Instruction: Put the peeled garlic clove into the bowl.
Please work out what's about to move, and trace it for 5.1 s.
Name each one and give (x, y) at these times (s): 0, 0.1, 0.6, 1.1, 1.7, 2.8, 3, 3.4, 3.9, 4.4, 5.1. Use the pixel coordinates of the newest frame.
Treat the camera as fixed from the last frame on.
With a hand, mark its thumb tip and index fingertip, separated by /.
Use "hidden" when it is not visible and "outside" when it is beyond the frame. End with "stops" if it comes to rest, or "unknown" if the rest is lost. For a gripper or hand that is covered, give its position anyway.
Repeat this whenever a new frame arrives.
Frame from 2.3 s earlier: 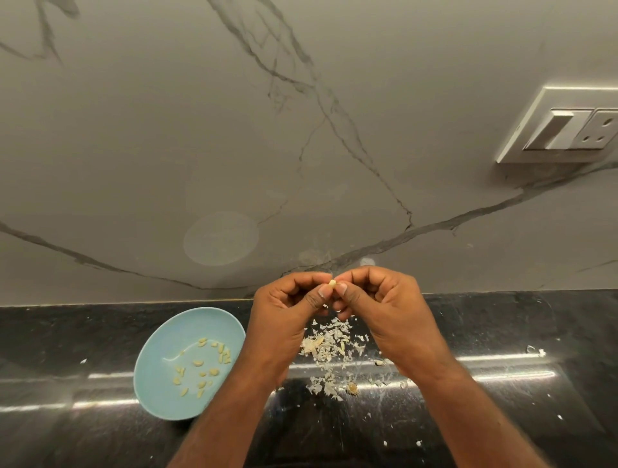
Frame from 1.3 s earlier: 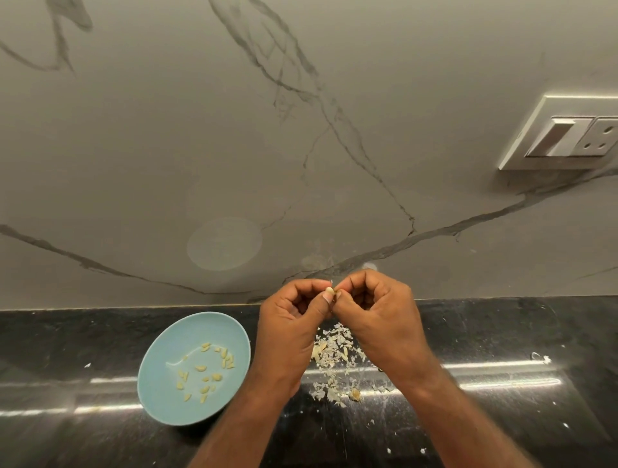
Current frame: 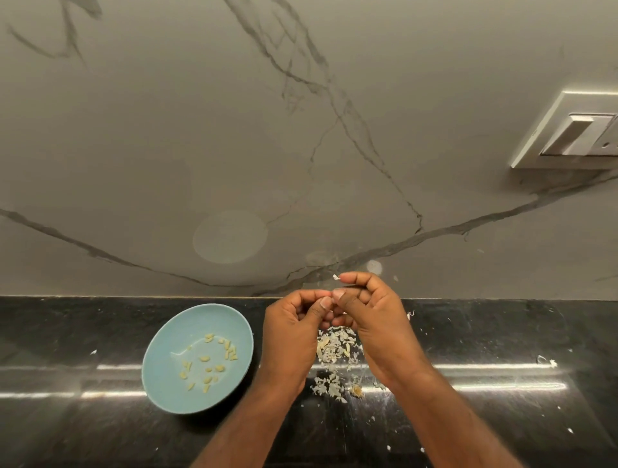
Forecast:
small garlic clove: (333, 300) (329, 304) (228, 341) hidden hidden hidden hidden hidden hidden hidden hidden
small garlic clove: hidden hidden hidden hidden hidden (369, 336) (373, 330) (366, 312) (372, 298) (362, 298) (355, 315)
left hand: (327, 300)/(333, 294) (314, 305)/(319, 298) (294, 353)/(298, 352) (330, 358)/(329, 351) (321, 357)/(327, 349) (368, 337)/(369, 329) (368, 330)/(377, 323) (362, 311)/(367, 303) (365, 297)/(378, 294) (358, 297)/(361, 291) (351, 316)/(353, 312)
right hand: (334, 294)/(338, 277) (330, 297)/(338, 278) (225, 337)/(232, 320) (345, 342)/(350, 327) (408, 336)/(403, 344) (368, 337)/(368, 327) (372, 331)/(367, 326) (363, 312)/(363, 316) (365, 301)/(372, 312) (358, 299)/(363, 312) (355, 321)/(354, 305)

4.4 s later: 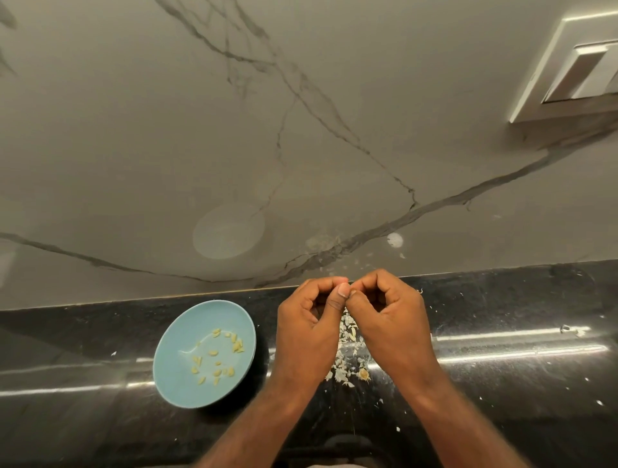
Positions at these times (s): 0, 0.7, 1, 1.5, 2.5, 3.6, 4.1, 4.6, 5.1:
small garlic clove: (349, 288) (345, 304) (344, 306) (341, 303) (345, 301) (342, 303) (340, 306) (341, 307) (324, 306)
left hand: (343, 286)/(348, 279) (342, 305)/(345, 300) (342, 307)/(347, 303) (338, 303)/(342, 301) (339, 302)/(347, 291) (337, 300)/(344, 298) (336, 304)/(342, 300) (335, 306)/(343, 299) (324, 306)/(332, 298)
right hand: (344, 288)/(348, 302) (346, 310)/(342, 294) (345, 311)/(341, 300) (342, 308)/(339, 303) (340, 304)/(338, 306) (335, 306)/(339, 316) (339, 303)/(339, 313) (335, 306)/(342, 317) (352, 303)/(349, 295)

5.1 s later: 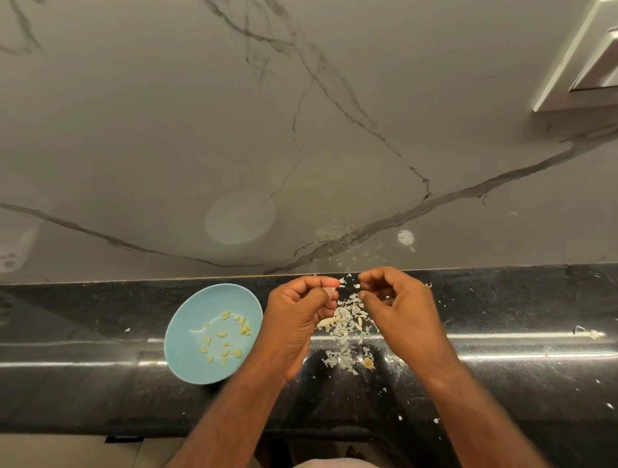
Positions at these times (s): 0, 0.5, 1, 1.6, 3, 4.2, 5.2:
pale garlic clove: (424, 290) (424, 290) (424, 290) (424, 290) (424, 290) (359, 286) (362, 283)
left hand: (332, 292)/(340, 284) (325, 279)/(329, 277) (333, 291)/(336, 290) (324, 305)/(307, 294) (334, 315)/(356, 305) (357, 289)/(357, 281) (353, 284)/(358, 275)
right hand: (360, 290)/(357, 283) (371, 278)/(366, 271) (339, 299)/(332, 295) (337, 305)/(336, 297) (439, 293)/(428, 279) (358, 290)/(360, 280) (364, 289)/(364, 298)

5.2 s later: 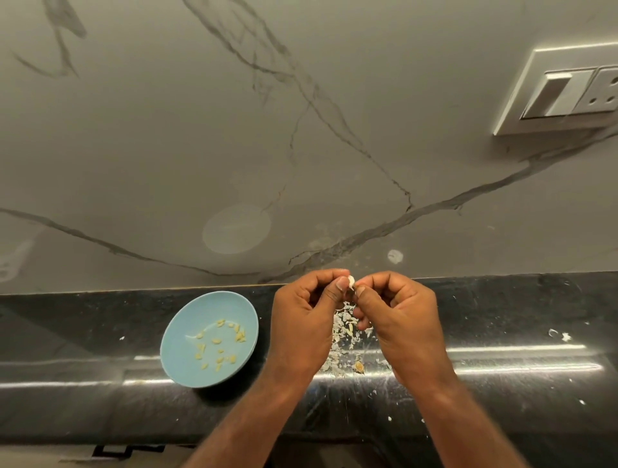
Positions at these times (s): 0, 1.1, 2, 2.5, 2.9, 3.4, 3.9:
pale garlic clove: (351, 282) (364, 273) (351, 280) (348, 288) (346, 283) (360, 282) hidden
left hand: (343, 281)/(348, 273) (360, 279)/(367, 273) (351, 283)/(351, 286) (348, 289)/(349, 292) (342, 285)/(344, 287) (325, 276)/(333, 296) (328, 318)/(334, 322)
right hand: (353, 285)/(353, 293) (369, 274)/(364, 271) (355, 281)/(348, 277) (352, 286)/(342, 285) (350, 284)/(341, 277) (361, 285)/(355, 276) (373, 345)/(368, 346)

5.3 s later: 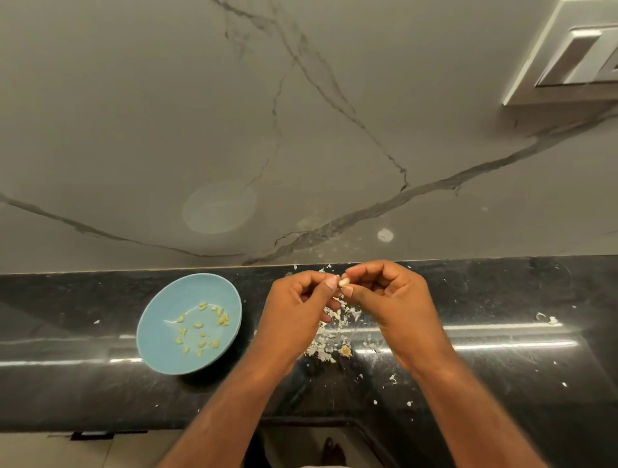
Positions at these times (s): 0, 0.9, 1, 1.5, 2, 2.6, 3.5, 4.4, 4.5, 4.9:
pale garlic clove: (344, 282) (333, 269) (329, 267) (333, 262) (336, 262) (343, 246) (345, 252) (338, 255) stops
left hand: (333, 279)/(343, 281) (329, 270)/(332, 271) (326, 269)/(328, 271) (325, 261)/(331, 262) (330, 261)/(338, 261) (327, 258)/(329, 267) (340, 253)/(347, 250) (327, 257)/(336, 247) stops
right hand: (343, 291)/(346, 276) (336, 274)/(335, 263) (333, 272)/(332, 261) (334, 267)/(335, 258) (338, 271)/(339, 259) (346, 251)/(335, 245) (344, 257)/(343, 256) (338, 254)/(333, 260) (337, 257)/(332, 262) (332, 256)/(333, 263)

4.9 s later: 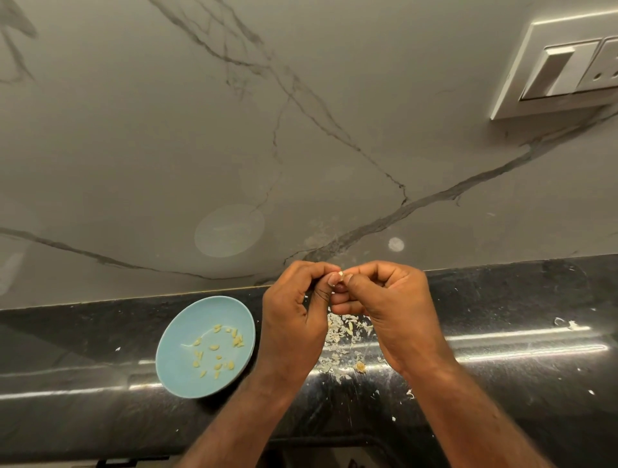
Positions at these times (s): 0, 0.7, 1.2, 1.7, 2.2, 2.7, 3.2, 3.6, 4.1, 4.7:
pale garlic clove: (341, 275) (341, 276) (340, 272) (344, 277) (329, 269) (333, 271) (334, 280) (330, 274) (327, 271) (330, 277)
left hand: (331, 276)/(337, 268) (330, 275)/(338, 267) (339, 280)/(345, 262) (341, 282)/(350, 265) (329, 274)/(332, 261) (332, 275)/(336, 263) (333, 284)/(336, 274) (330, 281)/(334, 269) stops
right hand: (337, 275)/(339, 281) (346, 276)/(342, 281) (342, 276)/(338, 276) (344, 277)/(342, 282) (338, 277)/(341, 284) (337, 277)/(333, 276) (328, 282)/(328, 289) (330, 282)/(327, 282) (331, 281)/(326, 279) (328, 282)/(325, 284)

